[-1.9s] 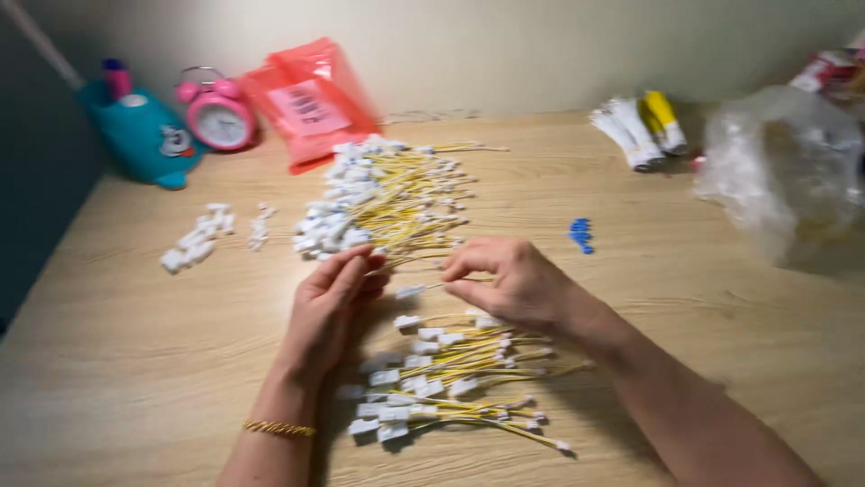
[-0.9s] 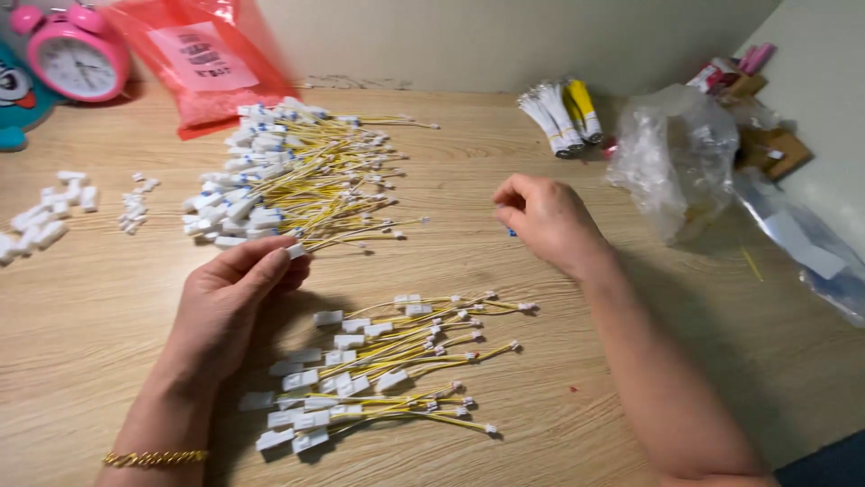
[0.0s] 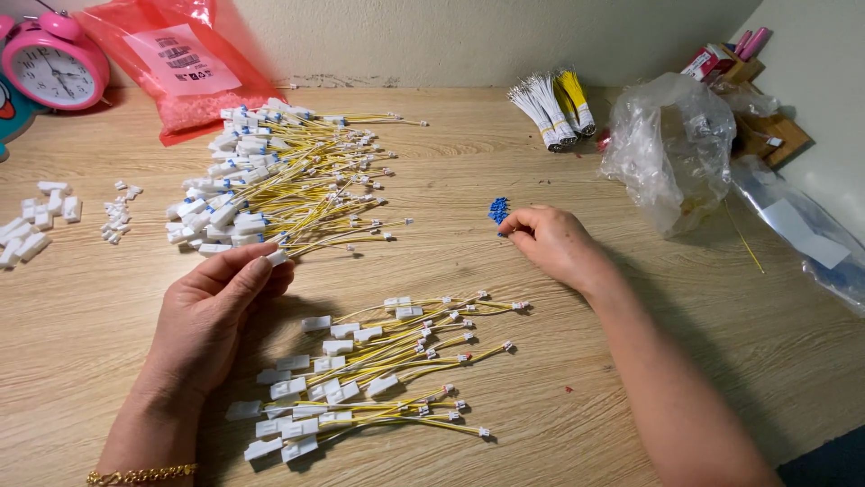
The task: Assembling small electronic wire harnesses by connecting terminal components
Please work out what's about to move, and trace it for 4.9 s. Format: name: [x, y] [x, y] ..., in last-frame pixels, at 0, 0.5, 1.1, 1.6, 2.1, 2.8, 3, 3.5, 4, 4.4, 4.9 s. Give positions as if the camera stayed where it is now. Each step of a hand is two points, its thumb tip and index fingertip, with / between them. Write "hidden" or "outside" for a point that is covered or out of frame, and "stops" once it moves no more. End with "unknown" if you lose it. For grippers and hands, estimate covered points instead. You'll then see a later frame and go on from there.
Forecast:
yellow wire harness with white connector: [324, 243] [325, 244] [304, 247] [283, 250] [272, 244] [274, 242] [278, 241] [278, 246] [284, 248] [296, 248] [289, 250]
small blue clip: hidden hidden [304, 246] [282, 245] [261, 244] [266, 241] [267, 241] [269, 242] [272, 243] [281, 250] [273, 251]
left hand: [265, 265]/[273, 247] [270, 266]/[279, 248] [274, 254]/[279, 234] [282, 253]/[289, 243] [275, 248]/[282, 241] [275, 246]/[281, 238] [267, 245]/[270, 233] [259, 248]/[275, 234] stops
right hand: [513, 234]/[501, 233] [497, 242]/[496, 237] [307, 239]/[301, 243] [271, 243]/[270, 245] [264, 240]/[264, 240] [266, 243]/[267, 236] [281, 239]/[282, 231] [274, 244]/[278, 250] [282, 255]/[279, 258] [287, 257]/[271, 245] [283, 254]/[266, 242]

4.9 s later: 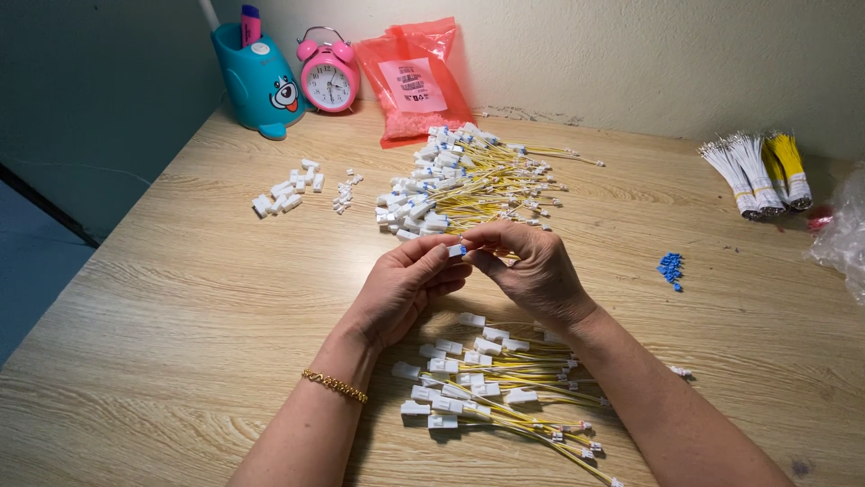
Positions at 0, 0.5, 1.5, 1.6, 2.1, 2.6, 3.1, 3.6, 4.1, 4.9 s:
small blue clip: [462, 249] [471, 243] [486, 234] [484, 233] [476, 242] [468, 248] stops
right hand: [468, 254]/[460, 241] [465, 255]/[458, 254] [490, 230]/[484, 221] [481, 239]/[480, 223] [475, 249]/[477, 231] [464, 258]/[466, 241] [465, 253]/[466, 246] [465, 263]/[459, 258] [466, 258]/[461, 254] [466, 254]/[464, 240]

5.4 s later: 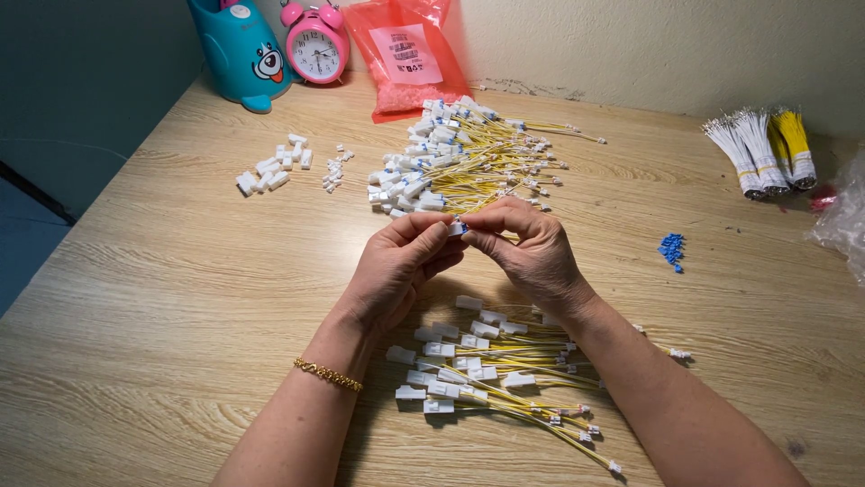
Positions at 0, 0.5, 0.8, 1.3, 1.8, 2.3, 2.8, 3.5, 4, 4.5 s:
yellow wire harness with white connector: [506, 306] [506, 306] [506, 306] [506, 306] [506, 306] [506, 306] [506, 306] [506, 306] [495, 259] [503, 239]
small blue clip: [464, 229] [464, 225] [462, 227] [463, 231] [461, 226] [456, 226] [451, 219] [437, 214] hidden hidden
left hand: [443, 227]/[449, 219] [440, 229]/[449, 219] [439, 229]/[447, 219] [442, 232]/[447, 224] [441, 228]/[447, 218] [445, 225]/[447, 217] [435, 218]/[437, 208] [429, 216]/[426, 202] [457, 235]/[468, 225] [454, 246]/[463, 239]
right hand: [461, 233]/[462, 217] [460, 232]/[463, 215] [462, 233]/[462, 217] [462, 236]/[461, 222] [461, 234]/[459, 225] [453, 241]/[449, 229] [464, 227]/[456, 207] [497, 272]/[485, 262] [507, 265]/[514, 260] [675, 243]/[668, 235]

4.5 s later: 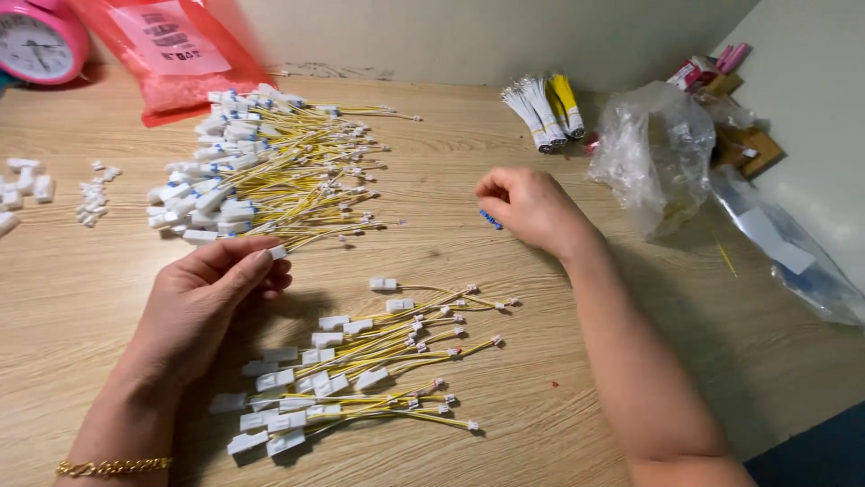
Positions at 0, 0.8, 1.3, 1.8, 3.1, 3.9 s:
yellow wire harness with white connector: [322, 237] [320, 236] [281, 237] [286, 234] [287, 233] [279, 236]
small blue clip: hidden [470, 224] [289, 230] [287, 232] [283, 233] [275, 235]
left hand: [267, 257]/[278, 246] [272, 257]/[280, 240] [261, 246]/[271, 231] [278, 246]/[278, 231] [275, 242]/[276, 228] [262, 243]/[266, 227]
right hand: [484, 204]/[479, 198] [474, 223]/[478, 220] [283, 240]/[289, 222] [280, 230]/[289, 221] [281, 230]/[289, 227] [281, 242]/[276, 230]

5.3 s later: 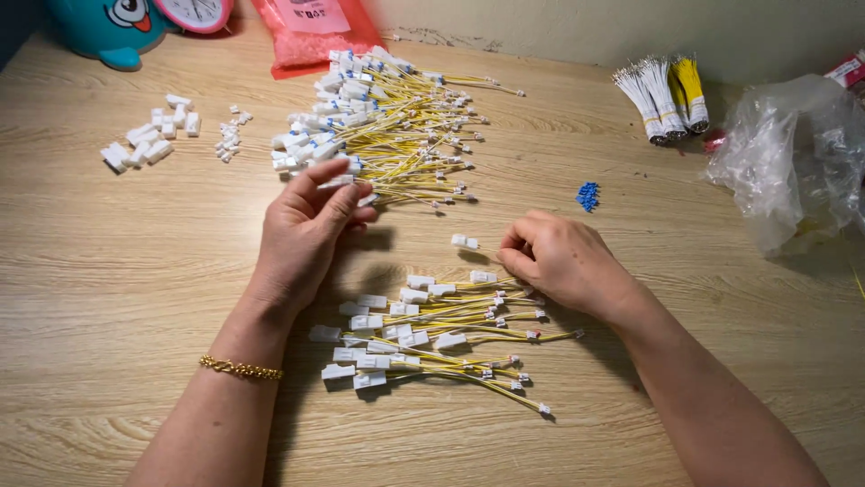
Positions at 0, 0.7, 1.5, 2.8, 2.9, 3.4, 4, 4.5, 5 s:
yellow wire harness with white connector: [503, 262] [412, 198] [416, 203] [378, 187] stops
small blue clip: hidden hidden [546, 236] hidden hidden [381, 184] stops
left hand: [355, 187]/[348, 163] [361, 204]/[367, 192] [364, 206]/[370, 195] [357, 190]/[360, 177] [363, 190]/[366, 177] [368, 195]/[369, 181] [368, 192]/[368, 178] [358, 187]/[361, 173] [359, 190]/[360, 180]
right hand: [501, 256]/[511, 257] [555, 194]/[540, 186] [553, 240]/[547, 227] [379, 193]/[375, 180] [377, 193]/[374, 179] [374, 191]/[379, 181] [371, 197]/[378, 181] [371, 197]/[374, 183] [382, 190]/[375, 180]

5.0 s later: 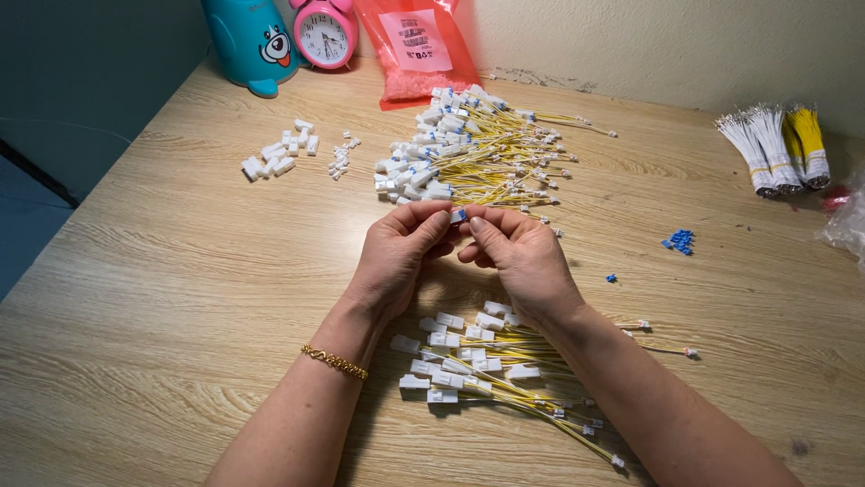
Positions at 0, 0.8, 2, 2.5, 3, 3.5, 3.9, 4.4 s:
yellow wire harness with white connector: hidden hidden [580, 295] [523, 254] [501, 241] [503, 241] [492, 233] [482, 223]
small blue clip: [611, 277] [611, 277] [611, 277] [611, 277] [611, 277] [550, 247] [497, 222] [489, 221]
left hand: [447, 215]/[447, 206] [452, 217]/[452, 207] [499, 262]/[513, 246] [494, 256]/[505, 241] [469, 237]/[472, 226] [468, 234]/[473, 224] [468, 227]/[471, 218] [471, 228]/[471, 218]
right hand: [470, 218]/[463, 207] [460, 226]/[448, 216] [550, 289]/[552, 283] [513, 239]/[505, 247] [630, 267]/[621, 257] [610, 264]/[607, 267] [499, 227]/[499, 213] [482, 227]/[491, 215]

